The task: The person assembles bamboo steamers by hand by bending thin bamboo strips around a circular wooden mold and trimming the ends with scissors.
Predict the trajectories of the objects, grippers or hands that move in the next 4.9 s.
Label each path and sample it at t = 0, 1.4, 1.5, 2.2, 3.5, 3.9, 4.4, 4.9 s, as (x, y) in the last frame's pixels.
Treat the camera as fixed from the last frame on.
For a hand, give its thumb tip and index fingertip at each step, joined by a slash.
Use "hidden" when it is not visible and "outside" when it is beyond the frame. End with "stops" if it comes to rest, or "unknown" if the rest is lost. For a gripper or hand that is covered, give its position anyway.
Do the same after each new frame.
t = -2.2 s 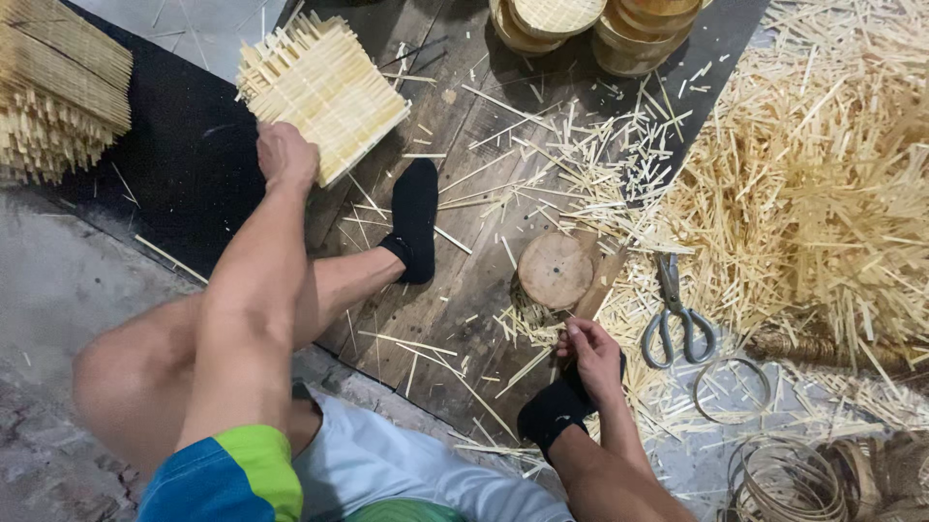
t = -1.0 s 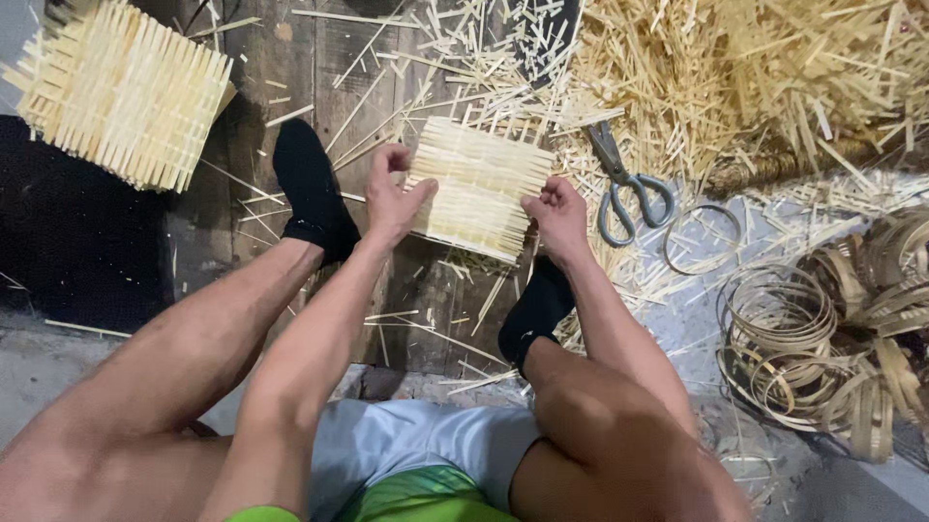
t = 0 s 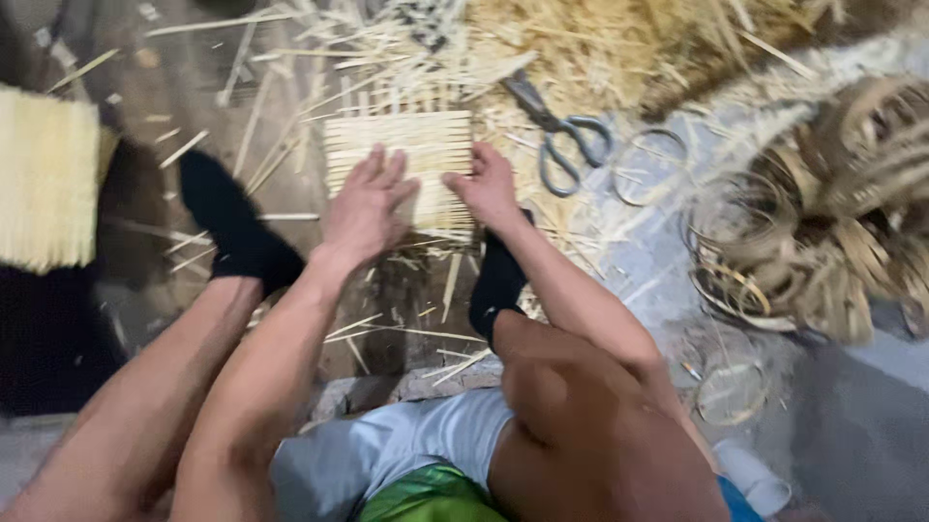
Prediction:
woven bamboo mat: (399, 171) (351, 221) stops
thin bamboo ring: (649, 167) (504, 291) (477, 294) (390, 163) (402, 175) (401, 171) (402, 177) (401, 180)
left hand: (409, 231)/(426, 179) (423, 130)/(461, 196) (386, 126)/(422, 214) (282, 119)/(318, 143) (357, 170)/(351, 165) (357, 168)/(349, 163) (362, 187)/(352, 176) (363, 188)/(353, 178)
right hand: (445, 177)/(456, 149) (456, 228)/(458, 221) (417, 220)/(433, 226) (478, 130)/(447, 147) (445, 164)/(453, 157) (447, 159)/(454, 152) (445, 158)/(452, 156) (443, 163)/(449, 162)

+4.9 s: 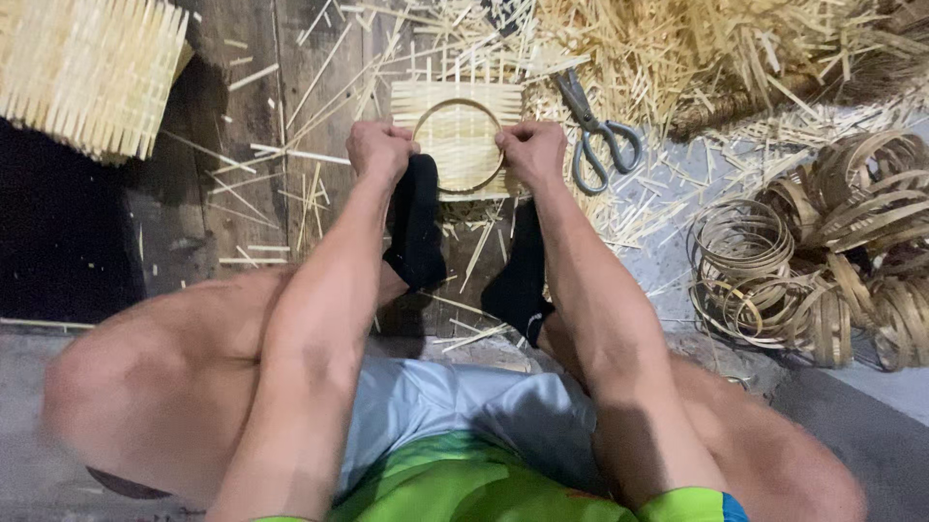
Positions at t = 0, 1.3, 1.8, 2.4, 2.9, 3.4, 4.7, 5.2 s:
woven bamboo mat: (457, 141) (496, 127) (500, 123) (481, 131) (591, 95) (576, 63) (594, 37) (615, 32)
thin bamboo ring: (457, 145) (474, 152) (471, 151) (460, 159) (514, 109) (486, 135) (510, 129) (513, 133)
round wooden mold: hidden hidden hidden hidden (511, 126) (487, 138) (512, 133) (516, 132)
large metal scissors: (592, 130) (592, 130) (592, 130) (592, 130) (592, 130) (603, 144) (573, 142) (569, 139)
left hand: (415, 148)/(408, 137) (467, 104)/(462, 104) (466, 104)/(457, 109) (427, 129)/(424, 145) (499, 130)/(495, 105) (495, 163)/(464, 117) (506, 173)/(532, 139) (517, 164)/(519, 119)
right hand: (500, 136)/(505, 136) (515, 119)/(518, 127) (492, 116)/(513, 140) (442, 108)/(466, 117) (737, 121)/(750, 116) (606, 180)/(626, 157) (579, 165)/(608, 147) (576, 165)/(604, 146)

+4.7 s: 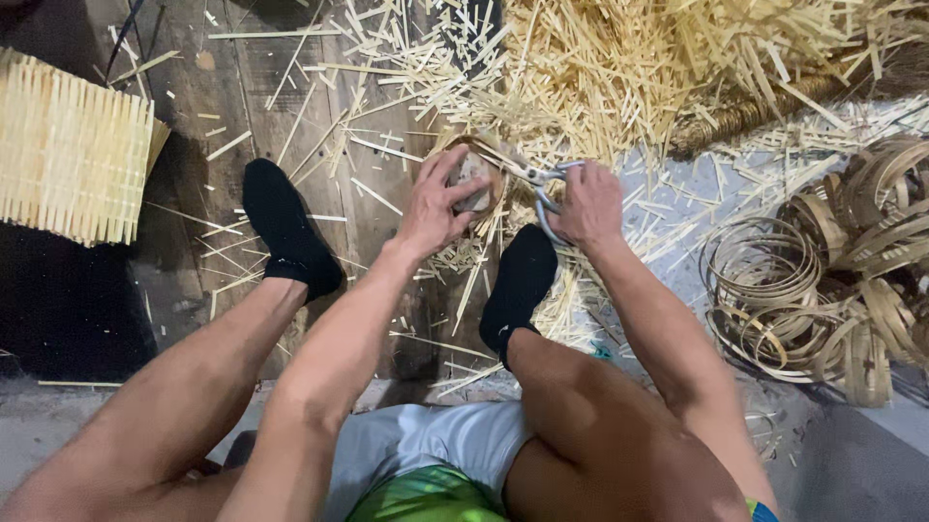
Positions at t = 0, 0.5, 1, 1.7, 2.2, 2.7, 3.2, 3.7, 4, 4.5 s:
large metal scissors: (537, 180) (534, 175) (535, 184) (545, 191) (545, 182) (543, 179) (549, 177) (537, 178) (536, 179) (594, 160)
left hand: (466, 218)/(488, 185) (475, 211)/(470, 167) (465, 208)/(481, 169) (468, 215)/(469, 174) (459, 217)/(473, 181) (458, 204)/(432, 150) (481, 214)/(459, 163) (472, 215)/(472, 171) (476, 213)/(479, 174) (434, 162)/(416, 141)
right hand: (548, 202)/(577, 182) (545, 201)/(575, 179) (553, 197)/(572, 178) (562, 203)/(584, 187) (543, 204)/(577, 180) (555, 196)/(573, 177) (558, 198)/(585, 184) (551, 205)/(571, 175) (544, 207)/(569, 181) (579, 188)/(615, 179)

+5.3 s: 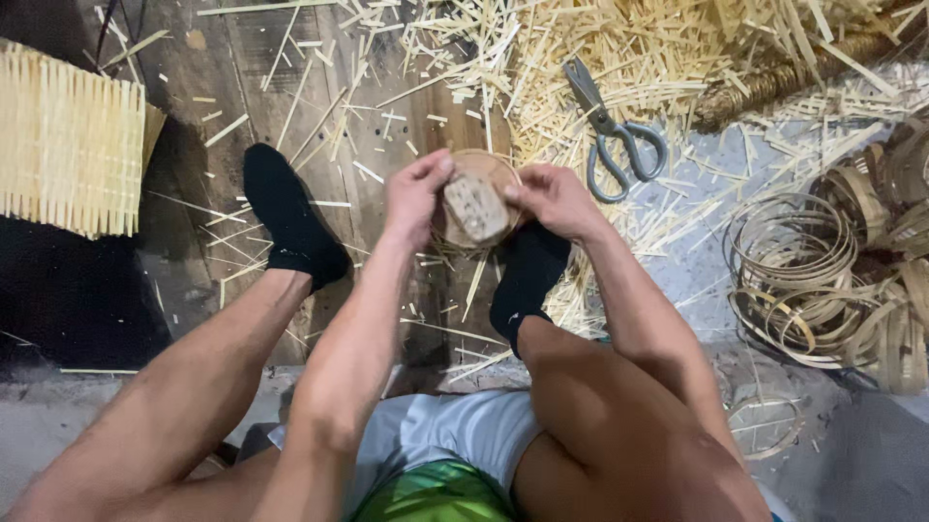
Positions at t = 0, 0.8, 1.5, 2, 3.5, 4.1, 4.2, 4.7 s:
woven bamboo mat: (476, 157) (456, 131) (484, 144) (439, 160) outside stops
woven bamboo mat: (67, 142) (67, 142) (67, 142) (67, 142) outside (468, 146) (481, 144) (454, 160)
thin bamboo ring: (475, 200) (462, 172) (480, 174) (439, 160) outside stops
round wooden mold: (475, 203) (468, 176) (487, 178) (487, 192) (456, 147) hidden hidden hidden
left hand: (445, 163)/(448, 151) (426, 188)/(428, 171) (463, 138)/(467, 140) (410, 107)/(422, 135) (35, 127)/(28, 118) (456, 217)/(467, 198) (449, 187)/(441, 178) (417, 174)/(398, 156)
right hand: (511, 188)/(511, 186) (505, 167)/(508, 194) (468, 196)/(493, 172) (488, 204)/(495, 177) (509, 166)/(502, 175) (501, 159)/(513, 144) (501, 164)/(511, 150) (502, 174)/(503, 160)

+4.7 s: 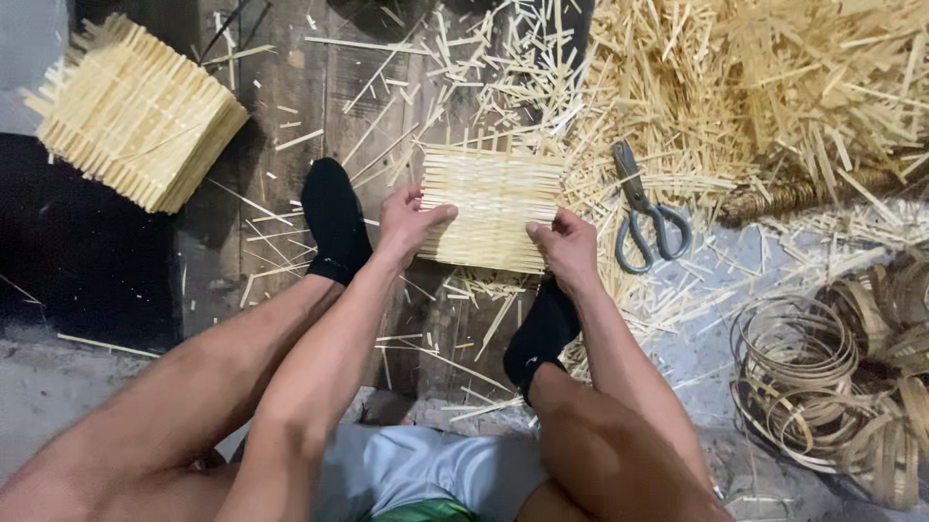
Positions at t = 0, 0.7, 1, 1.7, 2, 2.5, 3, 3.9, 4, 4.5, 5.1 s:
woven bamboo mat: (488, 207) (494, 202) (491, 200) (503, 197) stops
thin bamboo ring: hidden hidden hidden hidden outside (788, 268) (862, 285) (568, 211) (557, 211) (510, 291) (524, 232)
left hand: (451, 213)/(435, 194) (470, 216)/(476, 172) (469, 245)/(498, 208) (478, 254)/(502, 213) (481, 254)/(503, 210) (482, 263)/(505, 215) (525, 249)/(530, 207) (544, 197)/(572, 181) (541, 192)/(568, 187) (460, 193)/(556, 193) (419, 170)/(443, 196)
right hand: (531, 227)/(533, 215) (530, 224)/(533, 221) (528, 222)/(531, 213) (784, 284)/(808, 284) (914, 326)/outside (732, 290)/(741, 293) (862, 327)/(856, 332) (576, 221)/(568, 179) (558, 228)/(547, 206) (501, 288)/(488, 280) (609, 200)/(576, 207)

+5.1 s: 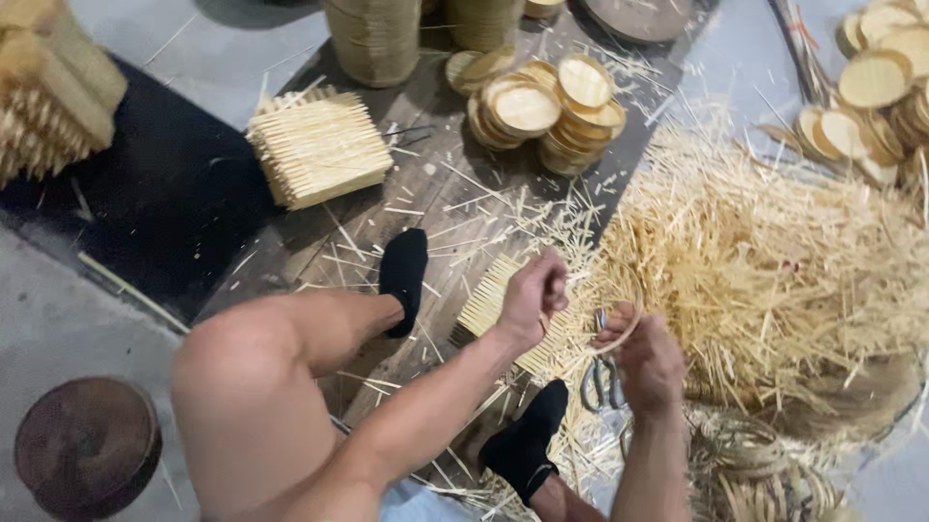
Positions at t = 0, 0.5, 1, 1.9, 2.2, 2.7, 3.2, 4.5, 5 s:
woven bamboo mat: (501, 307) (501, 307) (501, 307) (501, 307) (501, 307) (501, 307) (501, 307) (529, 321) (529, 324)
thin bamboo ring: (595, 316) (601, 346) (593, 290) (528, 306) (525, 307) (522, 313) (520, 318) stops
left hand: (557, 253)/(561, 274) (602, 290)/(588, 302) (572, 253)/(564, 271) (503, 281)/(500, 276) (498, 288)/(497, 280) (492, 278)/(489, 277) (496, 292)/(493, 287) (547, 291)/(544, 289) (546, 294)/(540, 290)
right hand: (649, 318)/(623, 318) (665, 329)/(650, 363) (627, 322)/(616, 318) (557, 322)/(563, 323) (557, 325)/(562, 325) (549, 329)/(551, 329) (550, 334)/(552, 333) (506, 346)/(497, 356) (548, 338)/(535, 355)

